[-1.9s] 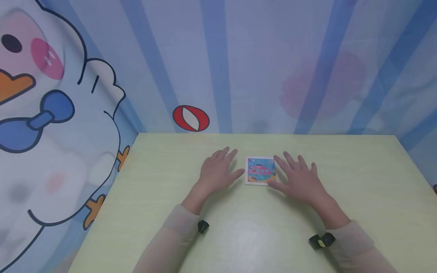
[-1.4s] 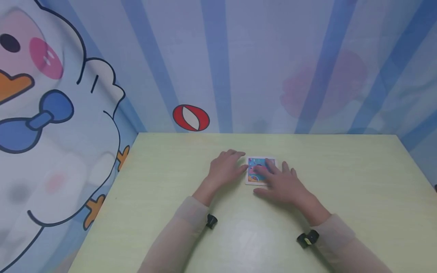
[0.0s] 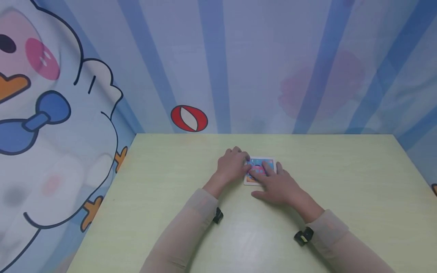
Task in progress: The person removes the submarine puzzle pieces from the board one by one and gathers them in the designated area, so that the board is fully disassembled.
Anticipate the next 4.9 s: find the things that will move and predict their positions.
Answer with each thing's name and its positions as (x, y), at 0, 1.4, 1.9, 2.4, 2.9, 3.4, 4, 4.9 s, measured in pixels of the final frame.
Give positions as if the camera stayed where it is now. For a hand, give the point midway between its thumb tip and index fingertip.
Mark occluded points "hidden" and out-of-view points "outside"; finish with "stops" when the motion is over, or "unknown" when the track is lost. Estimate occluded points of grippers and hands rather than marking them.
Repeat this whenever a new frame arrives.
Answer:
blue and pink corner puzzle piece: (251, 162) (251, 162) (251, 162) (251, 162) (251, 162) (251, 162) (251, 161) (240, 159)
left hand: (247, 160) (248, 161) (248, 160) (248, 161) (248, 161) (248, 161) (249, 160) (238, 157)

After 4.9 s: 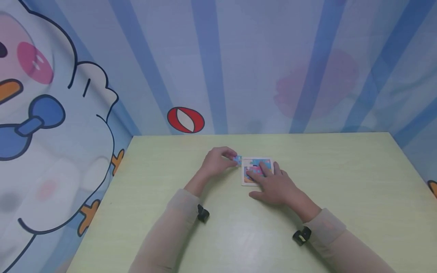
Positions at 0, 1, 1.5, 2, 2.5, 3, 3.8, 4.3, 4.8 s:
blue and pink corner puzzle piece: (237, 159) (201, 161) stops
left hand: (235, 157) (201, 157) (199, 157) (199, 156) (215, 154) (238, 159) (248, 162) stops

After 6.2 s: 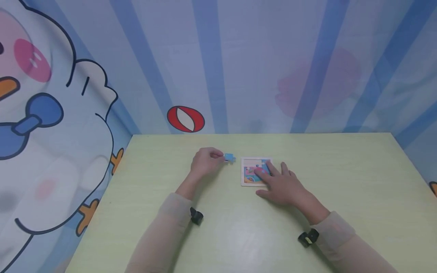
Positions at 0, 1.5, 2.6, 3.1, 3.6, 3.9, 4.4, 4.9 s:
blue edge puzzle piece: (229, 158) (217, 160) stops
blue corner puzzle piece: (264, 163) (264, 163) (264, 163) (264, 163) (267, 164) (267, 163) (258, 160) (244, 159)
left hand: (223, 155) (214, 157) (253, 162) (259, 164) (260, 164) (261, 162) (253, 160) (240, 158)
right hand: (252, 176) (253, 176) (258, 185) stops

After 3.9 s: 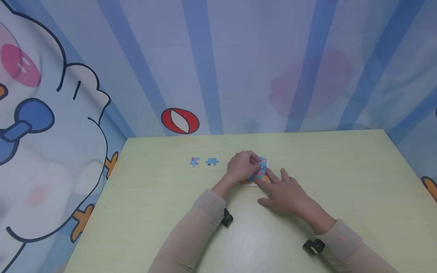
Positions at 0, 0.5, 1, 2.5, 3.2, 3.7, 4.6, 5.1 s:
blue corner puzzle piece: (262, 162) (253, 160) (240, 159) (229, 161) hidden hidden hidden (228, 162)
pale pink edge puzzle piece: (244, 171) (244, 171) (244, 171) (244, 171) (244, 171) (244, 172) (242, 169) (221, 168)
left hand: (256, 161) (248, 160) (235, 158) (229, 161) (239, 167) (240, 168) (237, 163) (218, 161)

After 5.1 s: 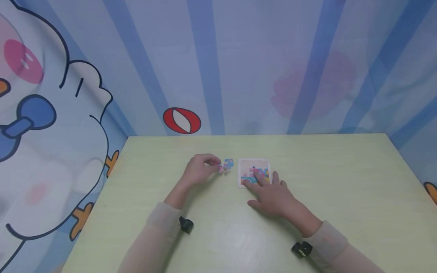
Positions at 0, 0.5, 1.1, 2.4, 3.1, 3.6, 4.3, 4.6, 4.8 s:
pale pink edge puzzle piece: (223, 168) (200, 169) (194, 173) hidden (194, 174) stops
left hand: (219, 162) (198, 163) (191, 166) (218, 163) (243, 165) (249, 169) stops

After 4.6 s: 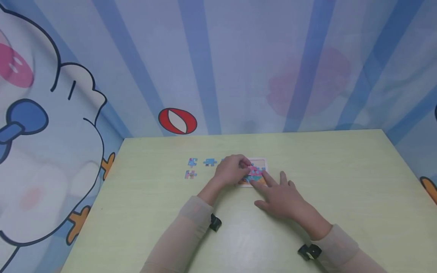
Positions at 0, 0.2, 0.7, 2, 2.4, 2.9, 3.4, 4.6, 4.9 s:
bright pink puzzle piece: (252, 170) (251, 170) (239, 170) (208, 174) stops
left hand: (248, 165) (247, 164) (236, 164) (206, 168) (207, 167) (214, 165) (230, 163) (256, 168) (256, 168)

